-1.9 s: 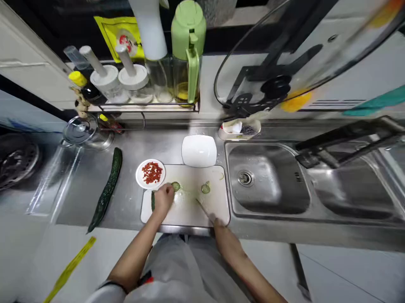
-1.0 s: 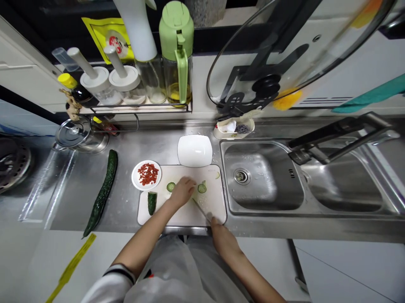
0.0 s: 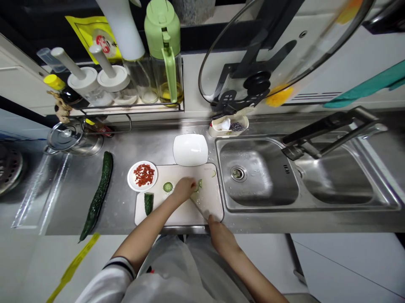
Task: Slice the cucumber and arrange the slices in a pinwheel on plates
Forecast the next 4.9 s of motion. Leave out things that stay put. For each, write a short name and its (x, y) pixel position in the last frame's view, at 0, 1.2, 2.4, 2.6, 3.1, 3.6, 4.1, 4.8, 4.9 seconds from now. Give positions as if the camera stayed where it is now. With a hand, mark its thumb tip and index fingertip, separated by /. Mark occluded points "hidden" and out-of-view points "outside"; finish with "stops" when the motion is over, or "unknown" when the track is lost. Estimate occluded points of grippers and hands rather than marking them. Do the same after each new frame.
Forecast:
thin cucumber slice: (197, 188) (184, 194) (170, 188) stops
thin cucumber slice: (200, 183) (200, 183) (200, 183) (200, 183) (200, 183) (200, 183) (191, 186) (187, 191) (187, 191)
left hand: (193, 187)/(195, 188) (179, 193)/(182, 193) (167, 190)/(169, 191) (163, 189)/(165, 189) (188, 186)/(190, 182) (199, 184)/(199, 183) (190, 185)/(193, 186) (183, 195)/(189, 189) (183, 195)/(189, 189)
right hand: (219, 230)/(209, 220) (210, 220)/(203, 216) (217, 229)/(207, 216) (217, 229)/(208, 216) (216, 226)/(208, 220) (217, 227)/(209, 220) (218, 229)/(209, 221) (221, 233)/(210, 219) (222, 234)/(210, 219)

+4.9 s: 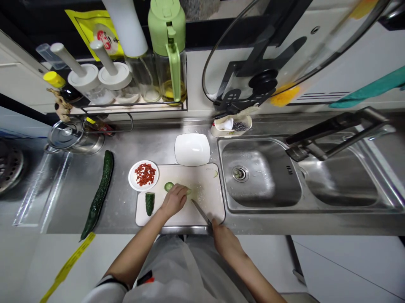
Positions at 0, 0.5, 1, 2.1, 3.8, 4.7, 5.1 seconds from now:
thin cucumber slice: (189, 191) (187, 190) (189, 191) (188, 199) (186, 200) (171, 187) (170, 187)
left hand: (185, 195)/(191, 190) (182, 190)/(182, 185) (185, 189)/(185, 188) (185, 201)/(189, 199) (180, 200)/(183, 198) (167, 188)/(168, 189) (170, 188)/(172, 180)

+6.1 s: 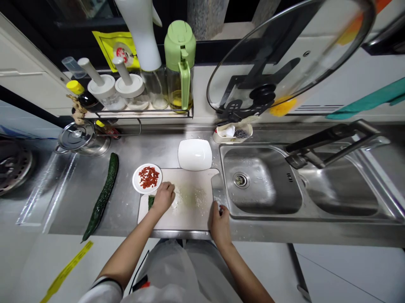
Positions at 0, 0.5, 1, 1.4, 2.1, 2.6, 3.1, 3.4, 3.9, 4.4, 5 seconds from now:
white square plate: (195, 155) (195, 155) (195, 154) (196, 155) (195, 185) stops
thin cucumber slice: hidden hidden hidden hidden (168, 190) (168, 190) (168, 190) (169, 190) (170, 189) (183, 192) (187, 195)
left hand: (172, 192)/(175, 189) (174, 189)/(177, 186) (185, 165)/(182, 167) (183, 167)/(181, 166) (182, 201)/(178, 202) (182, 202)/(180, 201) (166, 193)/(166, 190) (166, 193)/(165, 191) (166, 193)/(168, 193) (182, 194)/(180, 191) (185, 188)/(186, 197)
right hand: (216, 215)/(216, 201) (217, 214)/(212, 202) (214, 167)/(213, 163) (211, 166)/(210, 167) (213, 198)/(213, 192) (214, 199)/(214, 193) (214, 200)/(215, 192) (214, 200)/(215, 192) (215, 199)/(216, 191) (186, 193)/(183, 189) (190, 193)/(188, 196)

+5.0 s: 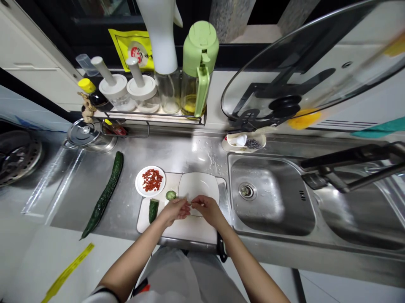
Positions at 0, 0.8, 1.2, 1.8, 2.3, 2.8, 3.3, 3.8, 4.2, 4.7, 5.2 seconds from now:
thin cucumber slice: (190, 205) (195, 195) (199, 184) (200, 181) stops
left hand: (188, 196)/(189, 205) (194, 192)/(193, 191) (197, 180)/(198, 181) (198, 176)/(198, 176) (198, 174)/(197, 174) (194, 187)/(200, 180) (195, 187)/(200, 179) (171, 194)/(172, 190) (168, 198)/(169, 197) (167, 198)/(170, 197) (171, 199)/(173, 199)
right hand: (193, 203)/(192, 205) (199, 198)/(198, 201) (201, 188)/(201, 189) (203, 184)/(203, 186) (203, 193)/(200, 185) (203, 196)/(200, 187) (203, 196)/(200, 187) (204, 202)/(201, 193) (203, 207)/(200, 199) (203, 209)/(199, 201) (198, 206)/(195, 200)

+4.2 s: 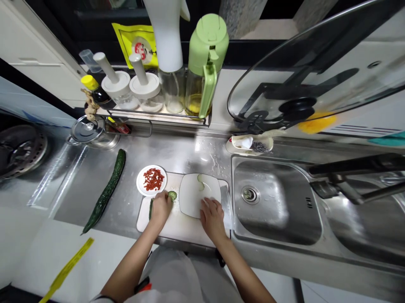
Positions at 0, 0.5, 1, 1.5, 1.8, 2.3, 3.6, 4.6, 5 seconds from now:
thin cucumber slice: (172, 195) (172, 196) (173, 197) (184, 202) (192, 206) (198, 200) (201, 181) stops
left hand: (168, 198)/(169, 197) (168, 198)/(171, 197) (171, 200)/(173, 199) (183, 203)/(183, 203) (188, 199)/(190, 204) (195, 197)/(193, 194) (195, 183)/(195, 180) (196, 184)/(196, 181) (179, 191)/(180, 186)
right hand: (204, 210)/(201, 201) (203, 211)/(200, 203) (199, 208)/(196, 202) (188, 203)/(187, 203) (195, 205)/(193, 205) (204, 203)/(201, 204) (205, 179)/(205, 180) (208, 188)/(204, 181) (211, 195)/(207, 188)

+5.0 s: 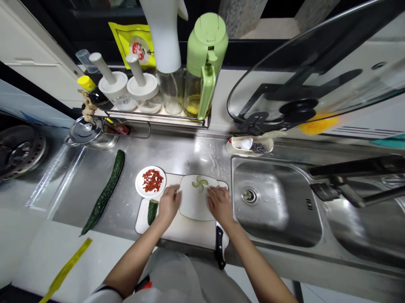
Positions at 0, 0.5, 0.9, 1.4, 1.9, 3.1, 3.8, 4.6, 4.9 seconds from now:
thin cucumber slice: (171, 197) (171, 197) (171, 198) (171, 198) (171, 198) (182, 208) (199, 208) (210, 198) (209, 197)
left hand: (178, 193)/(179, 187) (167, 201)/(168, 197) (167, 200)/(168, 196) (167, 200)/(169, 198) (167, 201)/(169, 199) (182, 208)/(182, 207) (199, 208)/(198, 206) (205, 201)/(208, 195) (205, 200)/(207, 195)
right hand: (210, 197)/(206, 189) (205, 214)/(201, 207) (204, 217)/(201, 210) (204, 218)/(200, 212) (204, 219)/(200, 213) (191, 209)/(189, 202) (204, 210)/(202, 210) (217, 196)/(216, 198) (216, 195)/(216, 195)

